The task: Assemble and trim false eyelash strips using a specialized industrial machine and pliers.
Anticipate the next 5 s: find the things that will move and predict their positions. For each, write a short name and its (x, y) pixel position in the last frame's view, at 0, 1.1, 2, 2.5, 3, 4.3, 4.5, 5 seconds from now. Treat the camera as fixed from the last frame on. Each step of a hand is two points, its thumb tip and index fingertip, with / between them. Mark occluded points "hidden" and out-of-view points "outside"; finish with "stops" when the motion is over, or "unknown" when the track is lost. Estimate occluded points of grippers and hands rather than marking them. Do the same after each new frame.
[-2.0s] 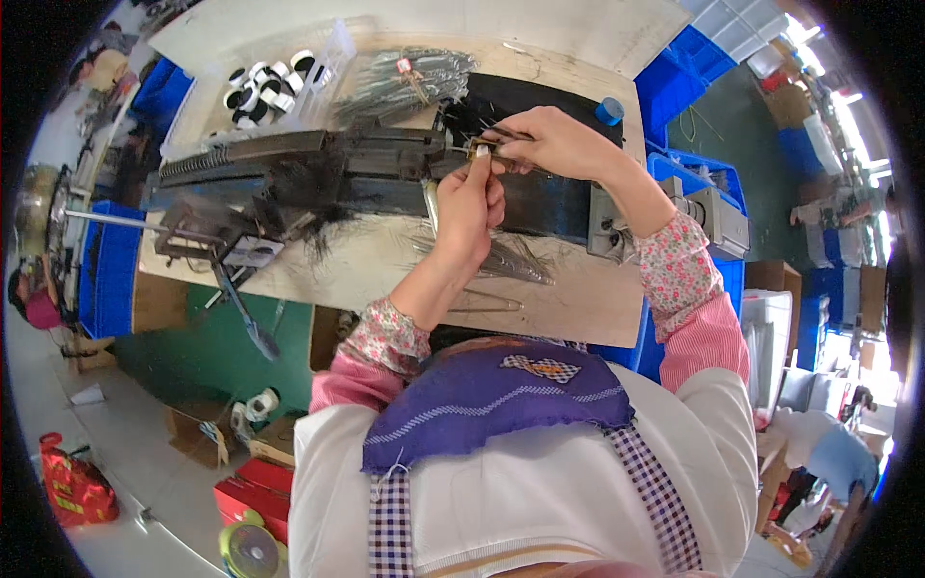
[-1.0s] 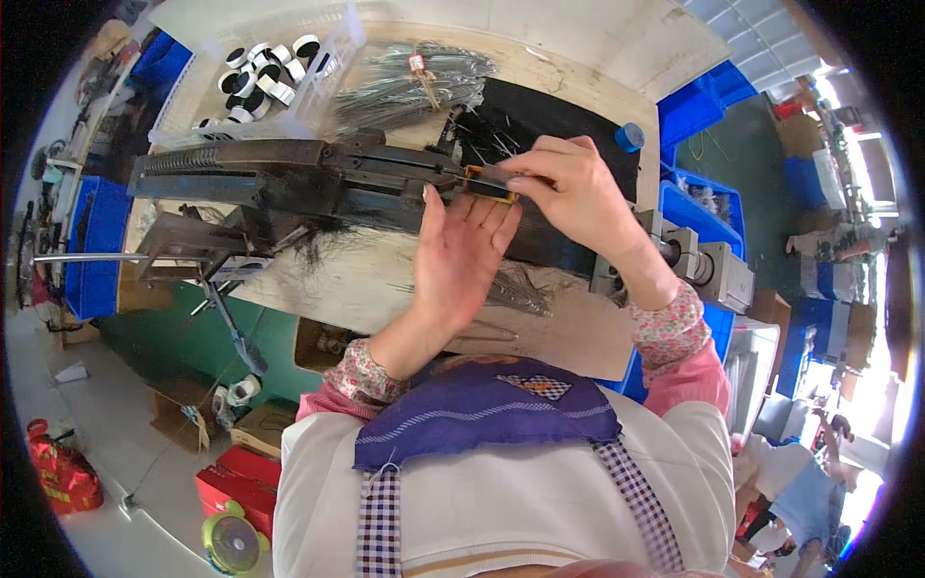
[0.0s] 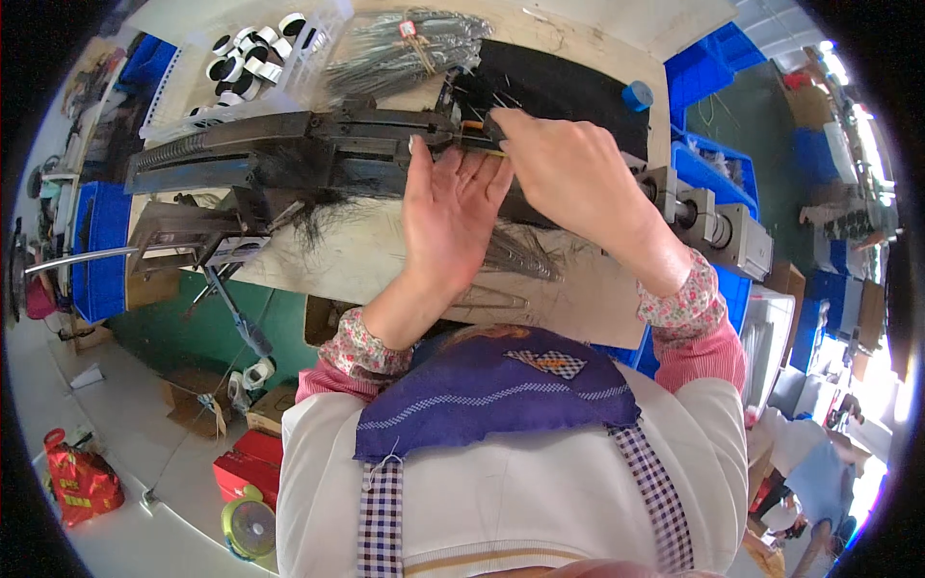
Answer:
yellow bristle holder: (481, 137) (539, 190) (539, 190) (539, 190) (539, 190) (538, 180) (537, 179) (551, 268)
small flat metal plate: hidden (548, 279) (592, 162) (540, 168) hidden (530, 183) (537, 204) (554, 253)
silver machine lever handle: (458, 216) (458, 216) (458, 216) (361, 170) (443, 202) stops
wire-stem black bristle brush: (525, 151) (525, 151) (525, 151) (496, 151) (551, 153) (295, 200) (295, 214) hidden
wire-stem black bristle brush: hidden (496, 287) hidden hidden hidden (504, 152) (504, 152) (514, 148)
left hand: (411, 139)/(482, 138) (252, 298)/(208, 287) (446, 255)/(452, 246) (299, 192)/(310, 183) (561, 178)/(557, 182) (285, 211)/(312, 216) (279, 219)/(295, 227) (528, 147)/(534, 171)
right hand: (524, 148)/(511, 118) (551, 288)/(556, 272) (606, 175)/(592, 152) (568, 178)/(556, 160) (567, 161)/(569, 139) (534, 186)/(533, 165) (535, 174)/(560, 168) (569, 255)/(575, 250)

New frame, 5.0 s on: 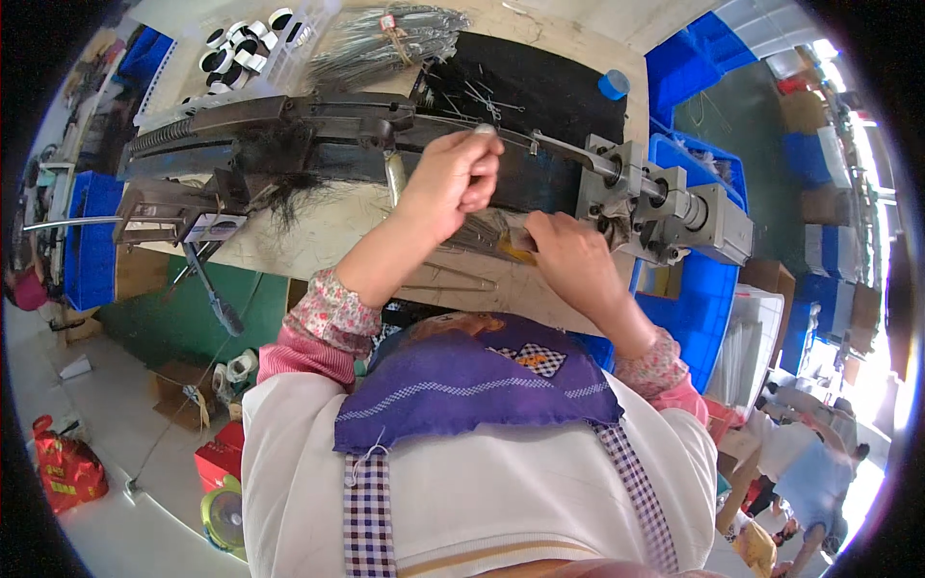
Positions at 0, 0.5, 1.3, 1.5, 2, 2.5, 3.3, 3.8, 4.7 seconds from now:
yellow bristle holder: (517, 251) (517, 90) (456, 121) (441, 116) (449, 120) (449, 119) (441, 115) (486, 153) (495, 164)
small flat metal plate: (520, 237) (520, 175) (515, 72) (455, 114) (450, 110) (461, 92) hidden hidden hidden
wire-stem black bristle brush: (470, 127) (480, 129) (490, 128) stops
left hand: (490, 129)/(496, 153) (453, 123)/(470, 142) (391, 109)/(484, 119) (389, 117)/(469, 110) (394, 111)/(471, 112) (380, 120)/(460, 117) (366, 121)/(443, 120) (460, 152)/(479, 153) (275, 263)/(233, 241)
right hand: (536, 239)/(541, 233) (537, 89)/(524, 73) (525, 94)/(503, 67) (487, 122)/(467, 100) (482, 119)/(469, 110) (487, 100)/(471, 87) (490, 138)/(476, 107) (501, 292)/(497, 280) (583, 221)/(586, 215)

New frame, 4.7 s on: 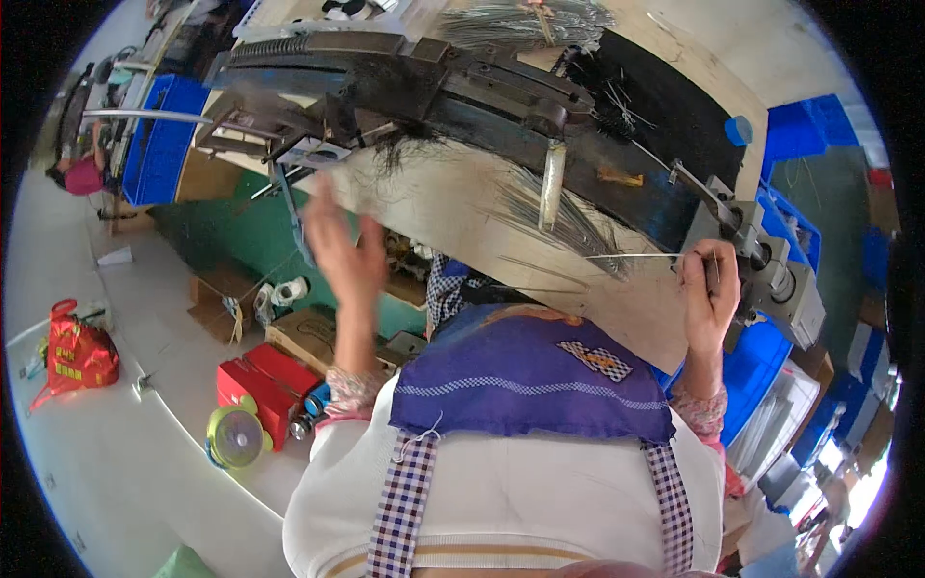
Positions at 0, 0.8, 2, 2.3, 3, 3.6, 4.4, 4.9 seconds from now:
small flat metal plate: hidden hidden (594, 101) (564, 119) hidden hidden hidden hidden
silver machine lever handle: (552, 184) (522, 128) (432, 123) (448, 133) (526, 176) stops
wire-stem black bristle brush: (633, 143) (612, 120) hidden hidden hidden hidden hidden hidden
U-shaped wire pin: (636, 256) hidden (555, 93) (557, 100) (562, 117) (565, 123) (570, 132) (599, 127)
left hand: (367, 211)/(328, 178) (505, 146)/(541, 165) (534, 175)/(543, 176) (449, 88)/(505, 123) (461, 122)/(463, 125) (432, 71)/(444, 78) (620, 169)/(613, 195) (639, 152)/(640, 177)
right hand: (686, 258)/(690, 253) (646, 170)/(644, 158) (580, 107)/(585, 93) (576, 126)/(577, 112) (573, 179)/(584, 156) (553, 161)/(572, 143) (581, 193)/(590, 180) (614, 197)/(620, 182)

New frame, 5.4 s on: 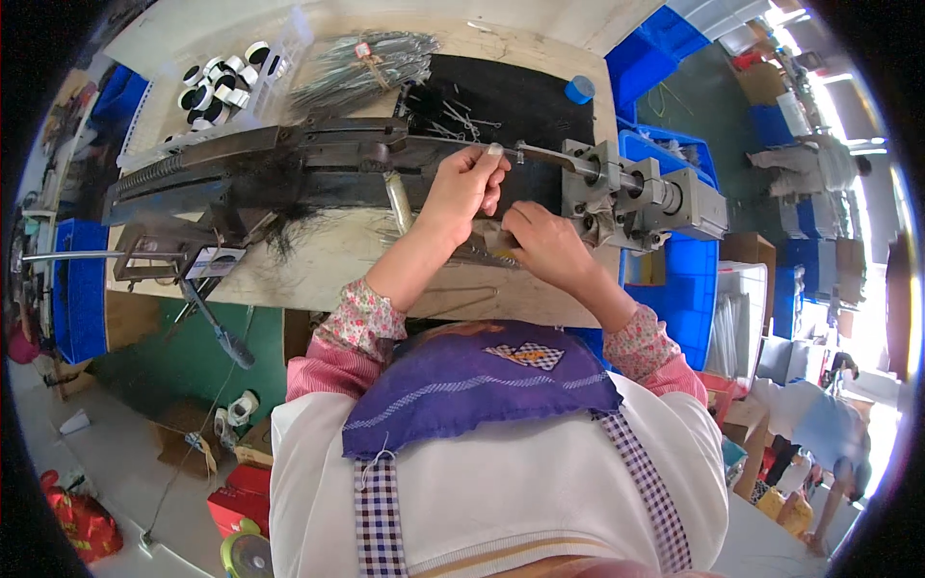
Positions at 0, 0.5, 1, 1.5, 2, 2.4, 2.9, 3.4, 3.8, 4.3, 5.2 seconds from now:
yellow bristle holder: (507, 257) (452, 124) (460, 140) (448, 146) (438, 143) (427, 137) (428, 142) (443, 152) (466, 183) stops
small flat metal plate: (499, 240) (485, 176) (468, 102) (455, 123) (440, 133) (429, 142) hidden hidden hidden hidden (434, 158)
U-shaped wire pin: (455, 142) (430, 136) (423, 136) hidden hidden hidden hidden hidden hidden hidden hidden
left hand: (498, 149)/(505, 171) (451, 143)/(469, 158) (426, 133)/(482, 135) (383, 147)/(451, 135) (383, 143)/(444, 136) (382, 135)/(447, 132) (363, 150)/(426, 156) (400, 156)/(434, 148) (382, 237)/(401, 226) (384, 208)/(388, 204) (409, 218)/(413, 228)
right hand: (515, 243)/(514, 228) (475, 122)/(460, 112) (458, 127)/(444, 122) (479, 126)/(470, 116) (471, 135)/(463, 128) (462, 147)/(452, 137) (470, 167)/(456, 131) (478, 256)/(469, 225) (454, 293)/(458, 276) (454, 292)/(456, 274) (462, 164)/(462, 157)

